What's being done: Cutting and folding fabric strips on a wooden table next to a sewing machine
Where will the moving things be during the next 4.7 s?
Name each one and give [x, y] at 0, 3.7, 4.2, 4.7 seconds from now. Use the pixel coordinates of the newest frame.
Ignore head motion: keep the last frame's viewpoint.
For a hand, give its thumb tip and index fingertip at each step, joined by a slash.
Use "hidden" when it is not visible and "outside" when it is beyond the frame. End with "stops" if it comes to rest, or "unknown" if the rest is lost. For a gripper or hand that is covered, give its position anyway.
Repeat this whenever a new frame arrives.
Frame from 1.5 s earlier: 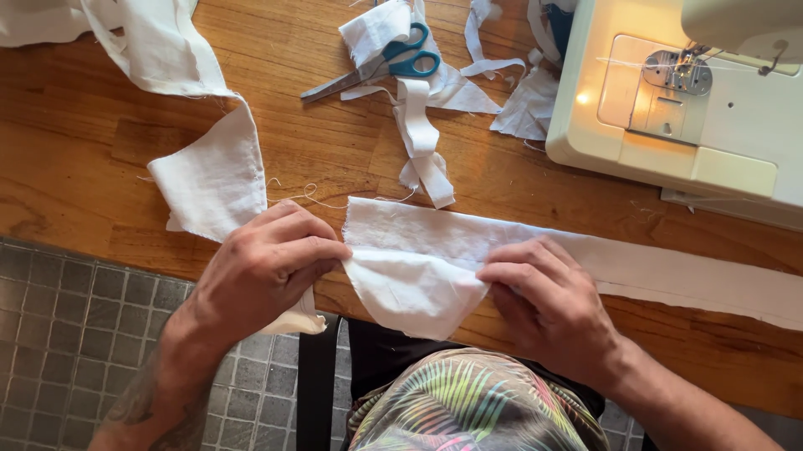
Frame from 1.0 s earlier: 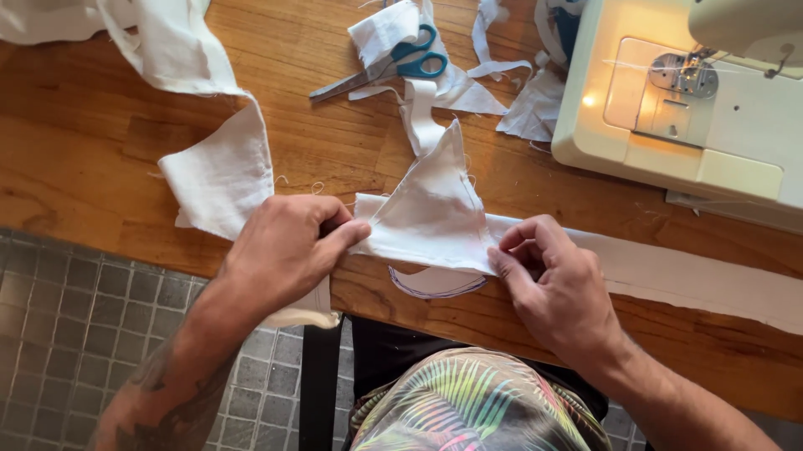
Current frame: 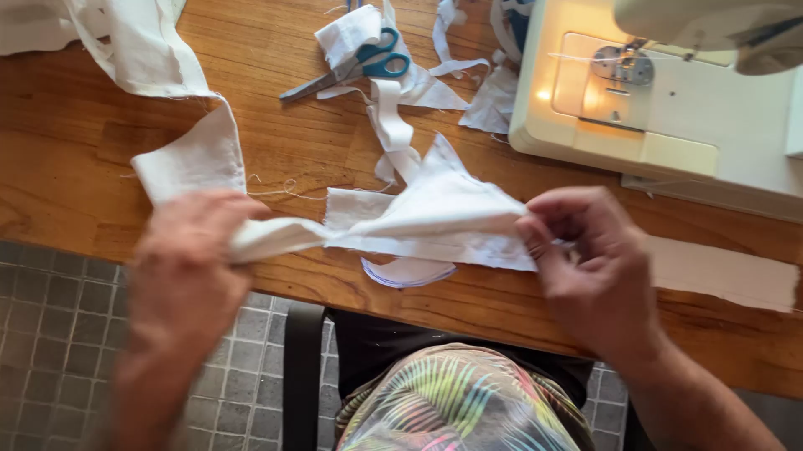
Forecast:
chain of sewn white triangular fabric pieces: [433, 210] [542, 226] [562, 227] [569, 219]
right hand: [524, 226]/[536, 214] [778, 304]/outside [784, 312]/outside [784, 305]/outside

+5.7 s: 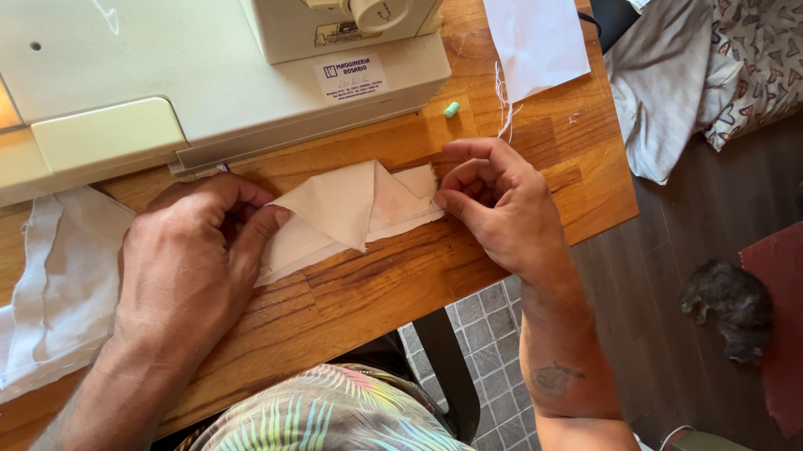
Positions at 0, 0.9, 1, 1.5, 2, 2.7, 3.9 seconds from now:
left hand: [284, 211]/[267, 206] [283, 217]/[269, 216] [279, 219]/[264, 217] [272, 220]/[261, 224] [278, 216]/[262, 213] [328, 268]/[272, 225] [296, 290]/[320, 280]
right hand: [435, 200]/[443, 154] [435, 206]/[440, 161] [433, 206]/[440, 159] [435, 207]/[439, 160] [432, 207]/[436, 160] [430, 206]/[434, 186] [446, 218]/[436, 216]

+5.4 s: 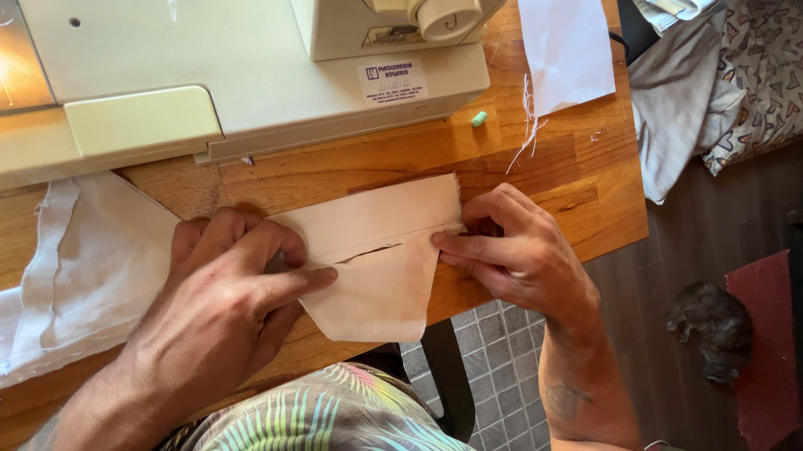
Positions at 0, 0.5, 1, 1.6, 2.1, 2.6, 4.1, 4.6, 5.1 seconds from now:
chain of sewn white triangular fabric pieces: [107, 263] [104, 258] [99, 257] [99, 256] [100, 257] [98, 258] [92, 267] [91, 265] [74, 257]
left hand: [303, 301]/[330, 283] [304, 290]/[314, 274] [298, 259]/[300, 258] [280, 277]/[303, 252] [262, 294]/[300, 252] [264, 295]/[300, 250] [299, 219]/[271, 200] [307, 210]/[296, 198] [285, 265]/[252, 263]
right hand: [448, 248]/[435, 238] [455, 235]/[456, 226] [456, 220]/[455, 218] [475, 224]/[440, 220] [472, 228]/[443, 222] [493, 217]/[463, 214] [450, 215]/[456, 212] [452, 217]/[457, 215] [475, 209]/[473, 206]

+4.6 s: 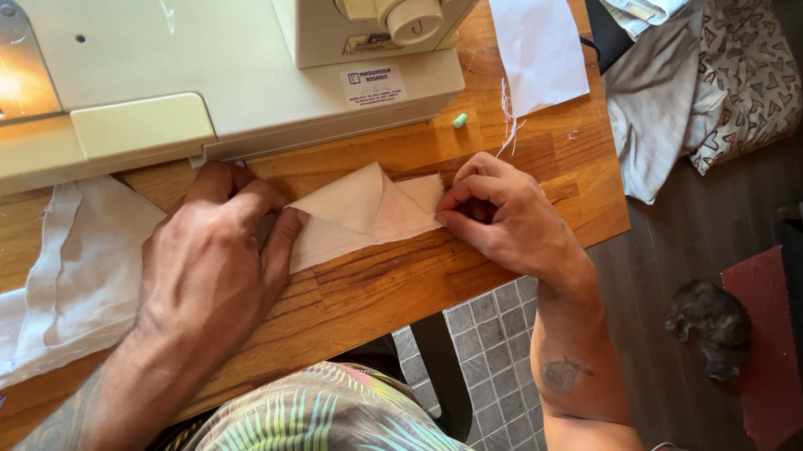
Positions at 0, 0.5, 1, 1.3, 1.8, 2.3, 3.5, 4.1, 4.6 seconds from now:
chain of sewn white triangular fabric pieces: [95, 266] [80, 256] [83, 239] [84, 231] [92, 232] [92, 233] [77, 259] [96, 247] [93, 258]
left hand: [299, 210]/[289, 200] [279, 262]/[247, 262] [254, 278]/[242, 265] [245, 276]/[231, 278] [217, 295]/[231, 278] [212, 298]/[236, 276] [217, 287]/[228, 276] [210, 292]/[199, 291] [204, 300]/[185, 307]
right hand: [439, 215]/[443, 213] [459, 206]/[457, 202] [448, 214]/[445, 213] [444, 216]/[445, 210] [448, 219]/[447, 217] [451, 224]/[450, 219] [446, 231]/[443, 221] stops

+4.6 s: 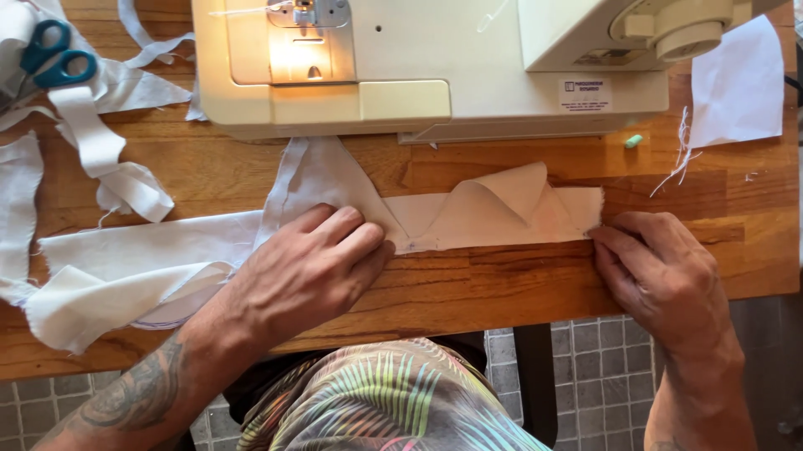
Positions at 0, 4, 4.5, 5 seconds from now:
chain of sewn white triangular fabric pieces: [314, 194] [245, 254] [272, 236] [289, 234]
left hand: [392, 246]/[375, 248] [49, 227]/[44, 204] [190, 260]/[198, 239] [237, 277]/[230, 261]

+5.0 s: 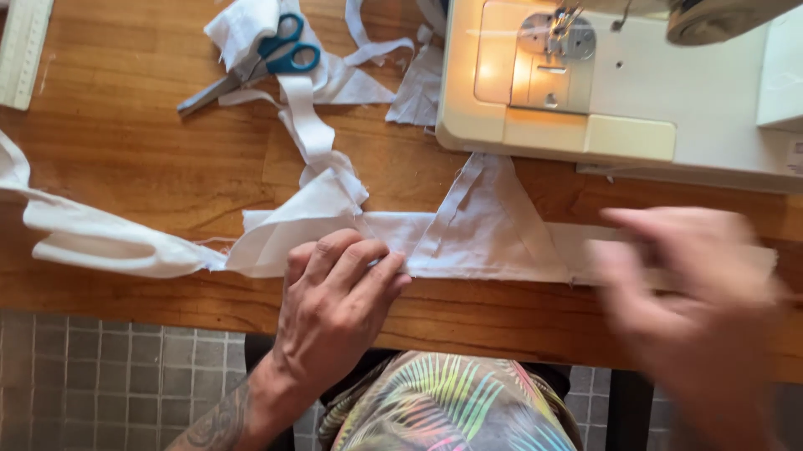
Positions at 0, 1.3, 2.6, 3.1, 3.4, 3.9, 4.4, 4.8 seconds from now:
chain of sewn white triangular fabric pieces: [464, 238] [453, 230] [362, 237] [241, 248] [323, 263] [254, 251] [101, 186] outside
long white fabric strip: [514, 248] [514, 248] [501, 248] [447, 241] [439, 235] [469, 250] [432, 232] [375, 258]
left hand: [410, 269]/[402, 252] [395, 258]/[392, 259] [165, 214]/[159, 216] [97, 215]/[101, 195] [214, 268]/[197, 232] [110, 258]/[99, 272] unknown
right hand: [622, 238]/[632, 205] [485, 249]/[502, 221] [624, 253]/[656, 218] [609, 283]/[632, 244] [623, 269]/[640, 257] [551, 248]/[569, 192] [592, 269]/[610, 231] [525, 304]/[538, 292]

